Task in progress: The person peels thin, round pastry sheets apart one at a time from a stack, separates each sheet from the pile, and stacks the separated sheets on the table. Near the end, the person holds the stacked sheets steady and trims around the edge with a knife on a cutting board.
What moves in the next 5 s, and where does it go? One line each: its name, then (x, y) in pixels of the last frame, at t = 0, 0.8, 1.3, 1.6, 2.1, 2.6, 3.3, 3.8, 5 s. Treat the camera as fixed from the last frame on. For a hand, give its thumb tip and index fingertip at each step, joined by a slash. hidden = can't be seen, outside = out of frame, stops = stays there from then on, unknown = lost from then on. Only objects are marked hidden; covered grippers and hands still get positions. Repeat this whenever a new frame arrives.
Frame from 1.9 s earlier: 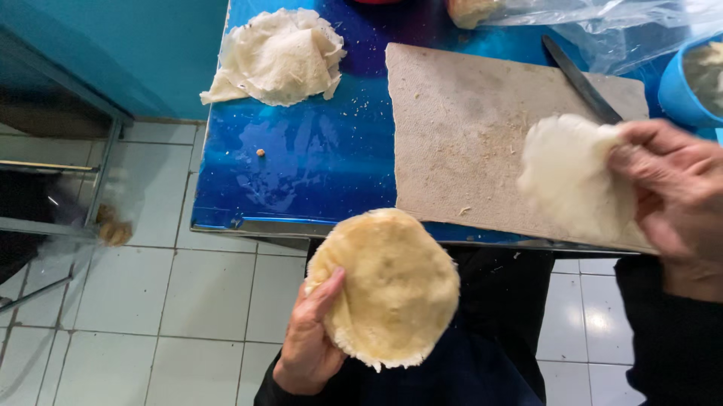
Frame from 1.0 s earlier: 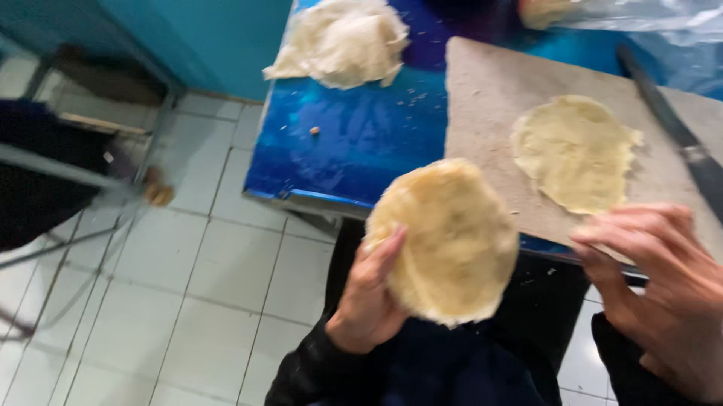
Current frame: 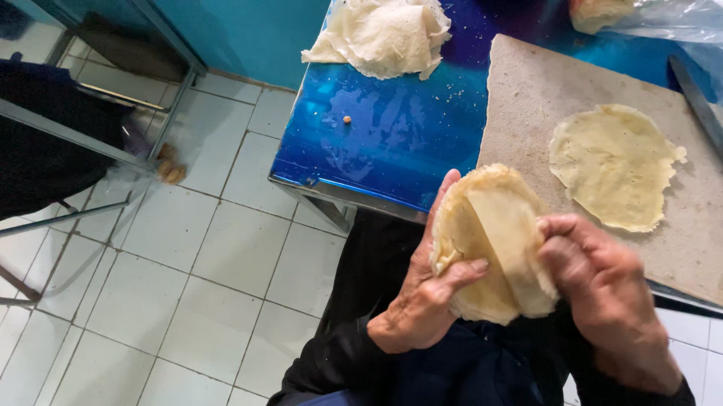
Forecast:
stack of round pastry sheets: (480, 246) (481, 263) (488, 255) (491, 258) (490, 253) (493, 263) (499, 269) (504, 260) (501, 279)
thin round pastry sheet: (514, 242) (650, 238) (650, 133) (645, 153) (625, 165) stops
thin pastry sheet with holes: hidden hidden hidden hidden hidden hidden (503, 263) (508, 251) (524, 270)
left hand: (493, 264)/(456, 175) (443, 250)/(452, 205) (453, 244)/(457, 201) (460, 247)/(462, 202) (436, 234)/(446, 188) (465, 310)/(452, 194) (471, 336)/(464, 200) (510, 337)/(459, 203) (496, 325)/(476, 213)
right hand: (546, 245)/(530, 228) outside/(716, 211) (656, 166)/(665, 148) (621, 194)/(628, 178) (482, 323)/(494, 297) (486, 329)/(490, 308) (492, 324)/(498, 307) (511, 305)/(518, 291) (584, 291)/(590, 276)

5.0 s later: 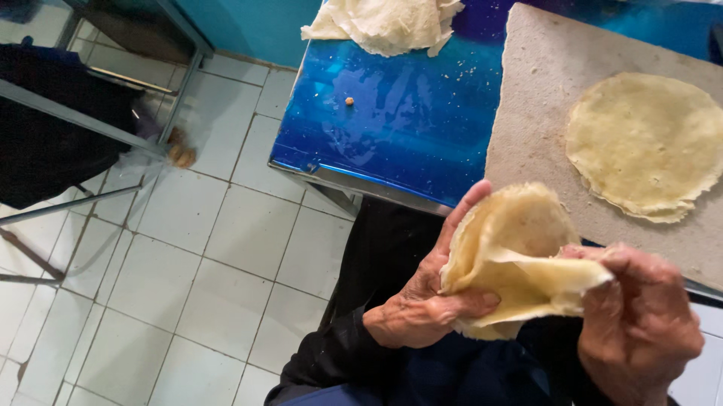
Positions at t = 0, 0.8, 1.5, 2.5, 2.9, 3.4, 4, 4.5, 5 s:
stack of round pastry sheets: (506, 257) (500, 259) (494, 262) (470, 287) (430, 274) (454, 276) (445, 274) (447, 268) (449, 267)
thin pastry sheet with holes: (531, 248) (538, 244) (531, 247) (600, 276) (688, 251) (678, 176) outside outside (668, 109)
left hand: (499, 305)/(481, 187) (490, 295)/(474, 180) (489, 300)/(465, 191) (427, 316)/(438, 206) (406, 298)/(402, 195) (431, 299)/(425, 196) (426, 296)/(420, 198) (426, 289)/(422, 192) (428, 288)/(427, 195)
right hand: (596, 270)/(603, 255) (556, 300)/(555, 230) (554, 305)/(552, 265) (705, 262)/(667, 239) outside/(717, 208) (698, 119)/(705, 89) outside (678, 91)/(680, 29) (660, 164)/(675, 134)

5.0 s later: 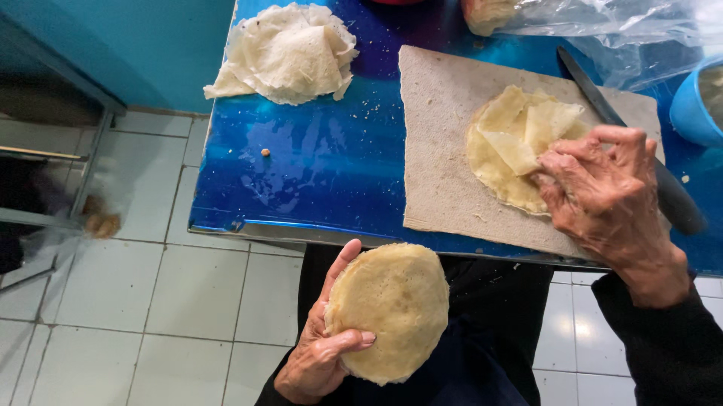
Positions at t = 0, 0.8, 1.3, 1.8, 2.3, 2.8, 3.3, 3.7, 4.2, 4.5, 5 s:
stack of round pastry sheets: (387, 314) (390, 310) (385, 307) (386, 306) (398, 302) (441, 264) (428, 269) (437, 265) (426, 272) (428, 270) (434, 273)
thin pastry sheet with holes: (531, 141) (537, 155) (532, 154) (531, 153) (541, 156) stops
thin round pastry sheet: hidden hidden hidden hidden hidden hidden (433, 254) (440, 252) (449, 258) (457, 260) (466, 267)
left hand: (369, 342)/(356, 245) (376, 337)/(356, 245) (367, 333)/(355, 245) (369, 332)/(354, 244) (378, 338)/(357, 233) (404, 324)/(380, 189) (427, 341)/(365, 194) (442, 331)/(375, 200) (440, 332)/(378, 204) (439, 310)/(386, 201) (434, 306)/(389, 206)
right hand: (542, 182)/(543, 158) (592, 197)/(588, 175) (530, 111)/(538, 103) (549, 108)/(549, 98) (581, 165)/(580, 140) (468, 351)/(479, 318) (470, 299)/(471, 288) (459, 323)/(456, 290) (481, 290)/(475, 279) (495, 284)/(488, 275) (499, 269)/(494, 261)

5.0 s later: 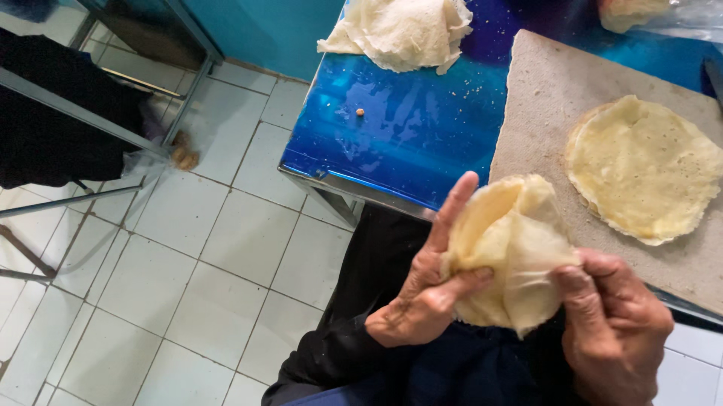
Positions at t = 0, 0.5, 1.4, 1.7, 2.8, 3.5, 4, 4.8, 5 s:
stack of round pastry sheets: (499, 250) (502, 249) (481, 264) (498, 279) (415, 235) (426, 236) (433, 234) stops
thin round pastry sheet: (529, 257) (520, 259) (557, 286) (568, 282) outside (656, 139) outside (658, 138) (653, 144)
left hand: (491, 280)/(469, 178) (496, 259)/(460, 182) (470, 260)/(461, 198) (486, 285)/(478, 217) (385, 217)/(380, 176) (401, 221)/(393, 177) stops
right hand: (565, 266)/(561, 258) (534, 284)/(539, 267) (607, 301)/(601, 258) (553, 309)/(566, 281) outside (602, 192)/(617, 174) outside (588, 196)/(608, 157) (649, 151)/(645, 121)

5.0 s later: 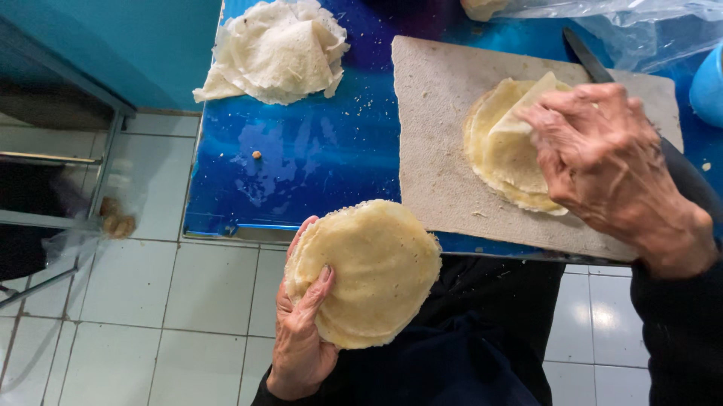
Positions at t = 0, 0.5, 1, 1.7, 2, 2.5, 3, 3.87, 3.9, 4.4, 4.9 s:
stack of round pastry sheets: (364, 274) (361, 273) (361, 274) (395, 269) (408, 260) (406, 252) (402, 261) (375, 277) (376, 277) (343, 227) (331, 197)
thin round pastry sheet: (538, 133) (527, 129) (538, 130) (529, 154) stops
thin round pastry sheet: hidden hidden hidden hidden hidden (420, 234) (433, 229) (670, 83) (655, 63) (580, 108) (602, 162)
left hand: (330, 270)/(315, 221) (327, 269)/(314, 218) (329, 269)/(315, 222) (346, 278)/(339, 215) (336, 276)/(335, 206) (335, 278)/(326, 203) (393, 294)/(335, 211) (322, 278)/(309, 220) (323, 278)/(309, 220) (312, 244)/(270, 173) (422, 287)/(426, 220)
right hand: (537, 140)/(526, 113) (549, 126)/(524, 100) (567, 192)/(562, 170) (541, 219)/(544, 199) (417, 331)/(426, 301) (397, 320)/(394, 304) (413, 319)/(432, 267) (589, 104)/(595, 84) (576, 111)/(581, 91) (609, 98)/(620, 93) (643, 131)/(642, 106)

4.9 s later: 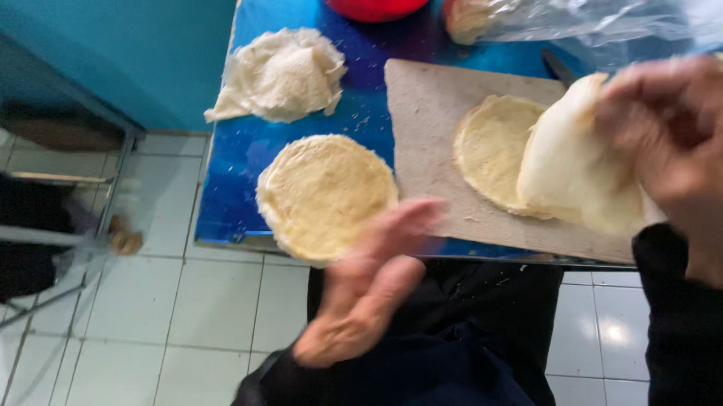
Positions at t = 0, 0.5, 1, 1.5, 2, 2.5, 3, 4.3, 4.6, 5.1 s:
stack of round pastry sheets: (328, 198) (328, 198) (328, 198) (328, 198) (328, 198) (328, 198) (320, 184) (349, 225) stops
thin round pastry sheet: (582, 158) (476, 255) (534, 228) (545, 139) (527, 146) (498, 148) stops
left hand: (413, 269)/(416, 210) (438, 257)/(463, 227) (471, 247)/(483, 220) (491, 134)/(509, 97) (480, 175)/(481, 118) (319, 256)/(289, 219) (316, 280)/(303, 249) (335, 293)/(325, 266) (343, 287)/(328, 263) (348, 295)/(323, 262)
right hand: (606, 120)/(604, 99) (531, 243)/(538, 191) (593, 204)/(588, 194) (588, 104)/(590, 95) (568, 140)/(575, 119) (552, 206)/(551, 190) (331, 236)/(307, 222) (362, 271)/(355, 263) (360, 278)/(355, 269) (366, 285)/(360, 272)

